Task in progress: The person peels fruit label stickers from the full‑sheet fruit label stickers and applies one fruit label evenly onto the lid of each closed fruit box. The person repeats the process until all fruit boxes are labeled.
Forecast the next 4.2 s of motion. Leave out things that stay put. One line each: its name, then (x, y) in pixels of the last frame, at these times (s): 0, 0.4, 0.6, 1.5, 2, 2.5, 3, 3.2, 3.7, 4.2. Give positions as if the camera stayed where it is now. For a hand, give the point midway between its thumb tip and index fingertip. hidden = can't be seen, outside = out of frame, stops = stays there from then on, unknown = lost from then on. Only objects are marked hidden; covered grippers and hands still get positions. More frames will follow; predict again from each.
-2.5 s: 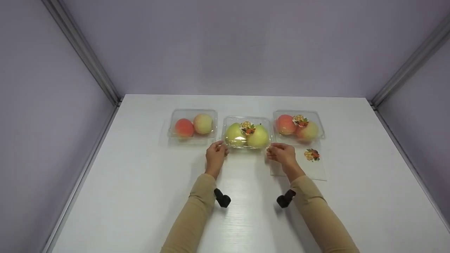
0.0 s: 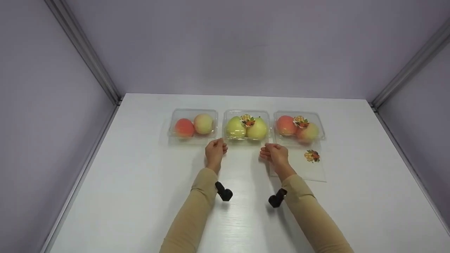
unlabeled clear plastic box of peaches: (193, 124) (193, 124) (193, 124) (193, 124) (193, 125) (195, 129) (196, 134) stops
left hand: (224, 139) (217, 139) (212, 139) (204, 137) (204, 138) (205, 142) (207, 148) (206, 148) (193, 148) (173, 147)
right hand: (266, 144) (259, 149) (257, 151) (254, 154) (254, 154) (252, 156) (249, 157) (248, 157) stops

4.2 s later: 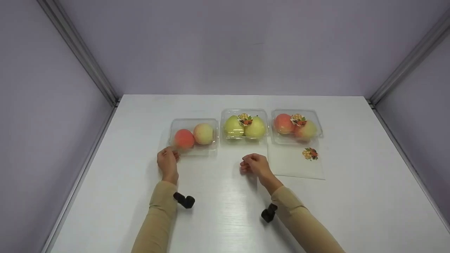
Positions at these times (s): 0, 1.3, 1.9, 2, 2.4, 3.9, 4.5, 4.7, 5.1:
unlabeled clear plastic box of peaches: (193, 135) (194, 143) (194, 143) (194, 144) (194, 145) (194, 153) (197, 156) (200, 157) (204, 157)
left hand: (171, 147) (170, 153) (169, 149) (168, 149) (169, 150) (169, 154) (173, 157) (174, 158) (179, 159)
right hand: (244, 158) (227, 166) (217, 158) (217, 157) (217, 158) (220, 162) (224, 165) (226, 166) (231, 166)

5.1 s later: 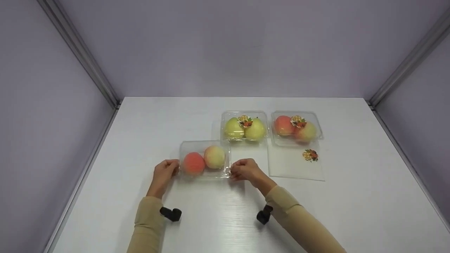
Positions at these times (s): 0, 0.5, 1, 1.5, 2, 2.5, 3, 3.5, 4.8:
unlabeled clear plastic box of peaches: (205, 159) (211, 159) (216, 160) (220, 160) (226, 160) (233, 160) (239, 160) (244, 161) (245, 161)
left hand: (180, 161) (186, 161) (191, 161) (196, 160) (202, 161) (208, 161) (214, 161) (220, 161) (220, 160)
right hand: (231, 168) (238, 169) (242, 169) (247, 169) (253, 169) (260, 169) (266, 169) (272, 170) (288, 162)

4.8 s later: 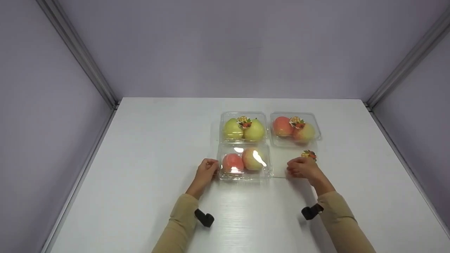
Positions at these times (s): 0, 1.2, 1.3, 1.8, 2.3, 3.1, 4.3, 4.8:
colorful fruit label sticker: (309, 155) (309, 156) (309, 156) (308, 156) (307, 157) (308, 158) (306, 146) (300, 140)
left hand: (219, 161) (219, 162) (219, 162) (219, 162) (219, 162) (220, 162) (217, 155) (225, 152)
right hand: (287, 163) (314, 165) (314, 166) (313, 161) (312, 161) (312, 162) (310, 148) (304, 141)

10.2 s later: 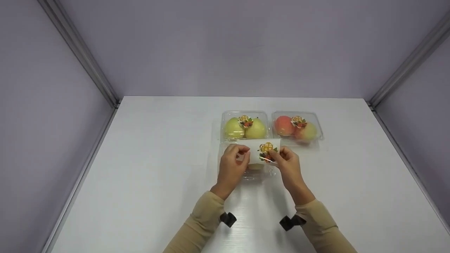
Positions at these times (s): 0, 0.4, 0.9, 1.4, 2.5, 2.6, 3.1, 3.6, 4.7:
colorful fruit label sticker: (268, 152) (265, 153) (265, 155) (265, 156) (265, 161) stops
left hand: (250, 150) (253, 149) (258, 148) (259, 148) (260, 152) (261, 152) (259, 154) (259, 156) (257, 157)

